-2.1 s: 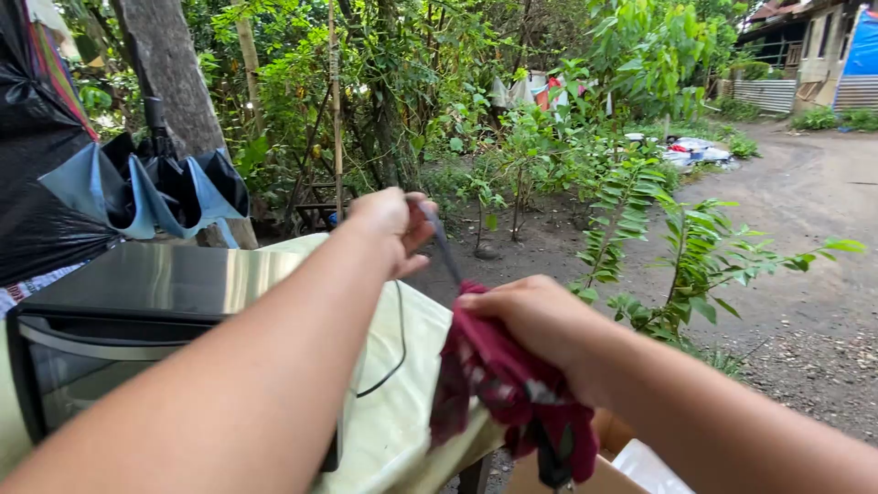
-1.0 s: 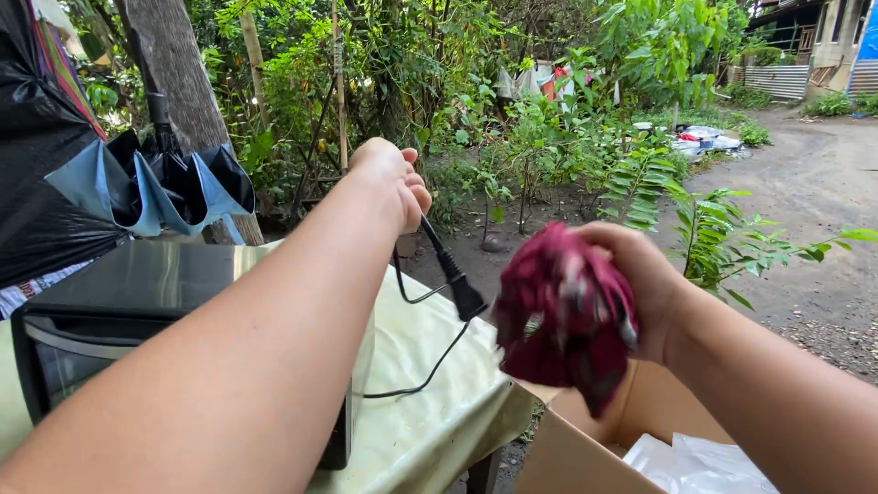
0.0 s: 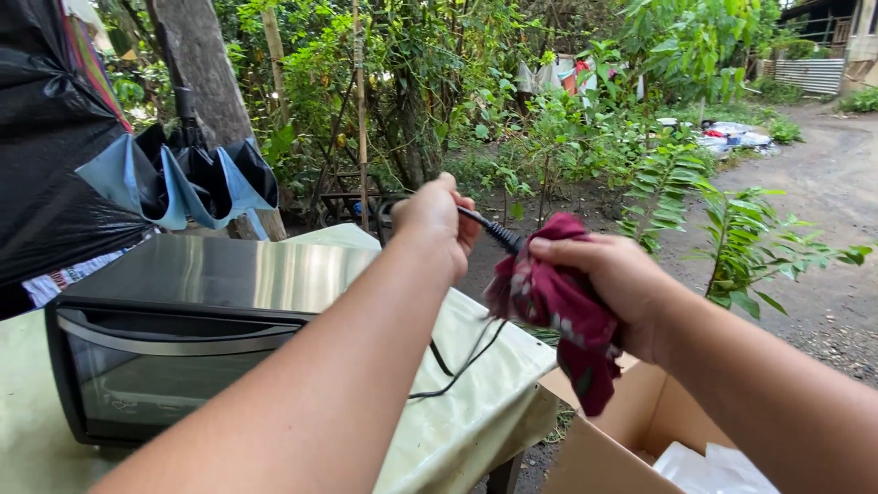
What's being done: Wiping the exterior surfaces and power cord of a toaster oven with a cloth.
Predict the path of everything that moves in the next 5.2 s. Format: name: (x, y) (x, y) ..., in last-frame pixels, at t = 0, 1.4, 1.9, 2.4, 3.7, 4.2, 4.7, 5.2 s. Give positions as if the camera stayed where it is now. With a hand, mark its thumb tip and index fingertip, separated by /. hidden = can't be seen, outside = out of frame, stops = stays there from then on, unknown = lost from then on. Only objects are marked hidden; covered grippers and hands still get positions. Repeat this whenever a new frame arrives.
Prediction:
maroon floral cloth: (560, 302) (621, 177) (560, 214) (536, 242) (551, 249) (554, 247) (517, 256) (480, 281)
black power cord with plug: (460, 364) (446, 404) (431, 451) (470, 409) (502, 388) (470, 395) (491, 408) (406, 455)
left hand: (438, 170)/(449, 189) (504, 155)/(514, 195) (506, 181)/(502, 209) (505, 202)/(519, 221) (527, 183)/(533, 203) (473, 185)/(506, 207) (461, 195)/(477, 219) (437, 248)/(436, 238)
right hand: (539, 243)/(529, 253) (634, 118)/(622, 116) (541, 137)/(539, 154) (526, 143)/(516, 174) (560, 144)/(526, 187) (575, 143)/(520, 170) (535, 149)/(507, 172) (453, 177)/(442, 212)

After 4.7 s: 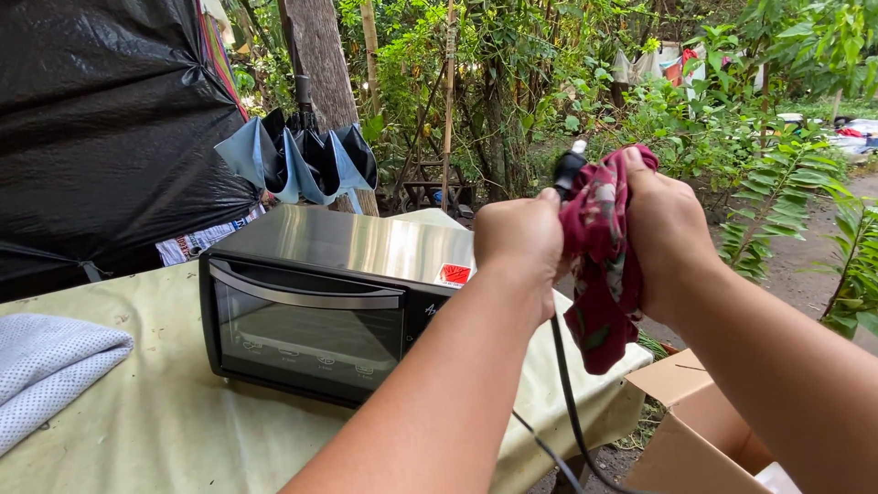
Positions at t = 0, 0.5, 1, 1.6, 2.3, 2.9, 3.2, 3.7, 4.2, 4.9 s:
maroon floral cloth: (604, 254) (565, 276) (413, 354) (491, 379) (522, 235) (604, 227) (610, 263) (543, 259) (517, 275) (523, 282)
black power cord with plug: (569, 398) (485, 431) outside (305, 293) (481, 294) (583, 121) (592, 133) (476, 154) (399, 213) (391, 218)
left hand: (551, 193)/(564, 216) (526, 241)/(523, 232) (336, 190)/(332, 191) outside (479, 162)/(453, 188) (554, 34)/(548, 66) (572, 7)/(560, 46) (431, 153)/(421, 174) (342, 266)/(332, 278) (329, 272)/(323, 271)
right hand: (631, 149)/(600, 172) (545, 175)/(531, 208) (351, 269)/(341, 293) (432, 308)/(443, 339) (494, 155)/(487, 177) (579, 183)/(573, 197) (586, 226)/(578, 234) (528, 219)/(521, 227) (491, 238)/(485, 241) (500, 247)/(494, 255)

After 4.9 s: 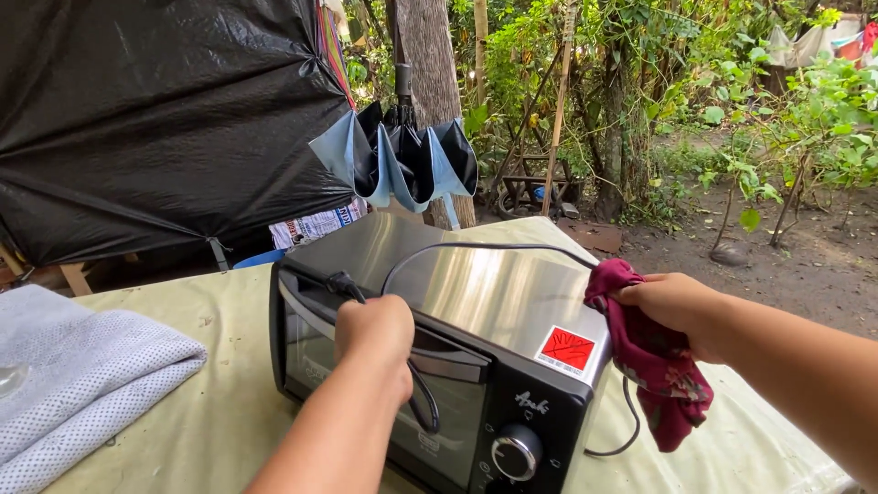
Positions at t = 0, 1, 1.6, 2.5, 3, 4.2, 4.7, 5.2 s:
maroon floral cloth: (650, 350) (519, 362) (512, 400) outside (508, 382) (414, 464) (472, 470) outside
steel and black toaster oven: (446, 343) (391, 339) (407, 368) stops
black power cord with plug: (473, 246) (387, 238) outside (362, 347) (336, 354) outside stops
left hand: (388, 316)/(383, 310) (294, 255)/(242, 213) (491, 259)/(434, 297) (330, 249)/(293, 246) (326, 264)/(302, 279) (329, 337)/(308, 300) (322, 341)/(306, 305) (334, 331)/(319, 300)
right hand: (620, 296)/(609, 303) (494, 298)/(501, 284) (482, 334)/(482, 322) outside (555, 307)/(589, 305) (424, 404)/(469, 339) (532, 424)/(548, 428) outside

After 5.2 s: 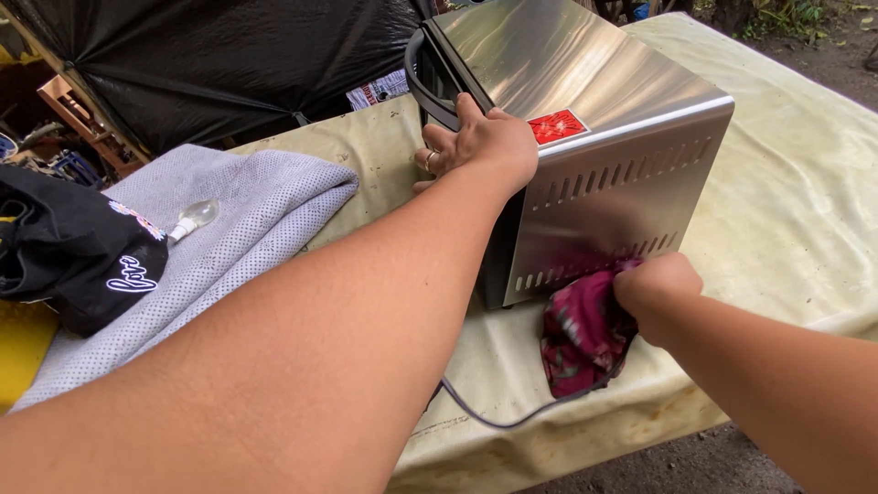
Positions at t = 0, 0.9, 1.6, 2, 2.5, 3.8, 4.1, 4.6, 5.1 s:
maroon floral cloth: (587, 329) (746, 191) (716, 215) (713, 210) (642, 222) (625, 160) (613, 149) (607, 168) (609, 200)
steel and black toaster oven: (576, 137) (576, 137) (554, 136) (554, 141) (501, 164) stops
left hand: (489, 117)/(462, 99) (484, 116)/(450, 95) (470, 112)/(434, 96) (495, 106)/(461, 101) (481, 103)/(453, 104) (567, 43)/(552, 35) stops
right hand: (623, 274)/(643, 282) (703, 128)/(714, 100) (665, 87)/(631, 111) (627, 93)/(599, 118) (628, 119)/(602, 160) (592, 75)/(580, 49) (577, 48)/(570, 32) (577, 84)/(557, 99) (585, 133)/(576, 144)

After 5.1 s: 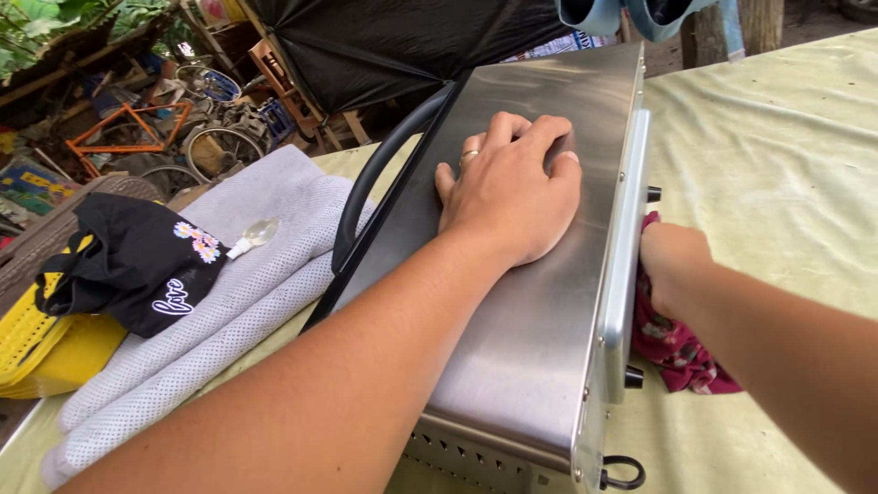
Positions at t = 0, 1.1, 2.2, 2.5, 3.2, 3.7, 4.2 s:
maroon floral cloth: (669, 343) (752, 372) (632, 401) (639, 449) (632, 444) (657, 472) (627, 422)
left hand: (565, 161)/(566, 136) (576, 157)/(569, 126) (568, 155)/(556, 109) (553, 188)/(553, 142) (575, 278)/(568, 246) (576, 288)/(569, 255) (563, 291)/(556, 261)
right hand: (655, 235)/(643, 245) (749, 256)/(709, 251) (656, 399)/(653, 400) (644, 437)/(677, 401) (635, 428)/(631, 415) (666, 417)/(673, 426) (644, 400)/(627, 383)

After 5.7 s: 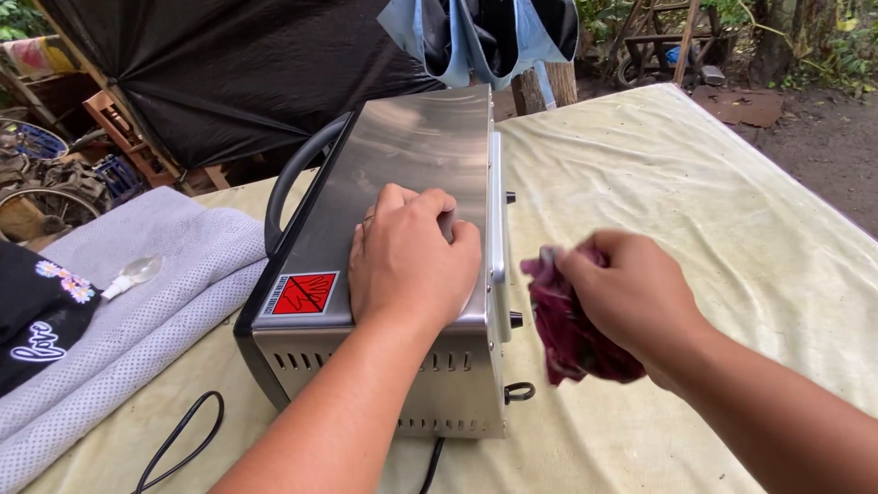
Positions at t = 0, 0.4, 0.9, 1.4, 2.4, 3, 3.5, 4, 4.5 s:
maroon floral cloth: (569, 322) (501, 250) (481, 202) (493, 186) (518, 213) (526, 233) (511, 174) (518, 223) (538, 310)
left hand: (457, 227)/(452, 215) (412, 213)/(419, 203) (413, 230)/(414, 199) (443, 206)/(424, 176) (458, 185)/(453, 176) (453, 185)/(451, 172) (456, 182)/(454, 162) (451, 186)/(448, 167) (463, 183)/(458, 168)
right hand: (560, 255)/(567, 277) (446, 308)/(456, 253) (465, 219)/(485, 178) (465, 127)/(466, 115) (502, 134)/(481, 159) (514, 176)/(511, 196) (503, 128)/(490, 137) (501, 183)/(485, 195) (508, 263)/(487, 271)

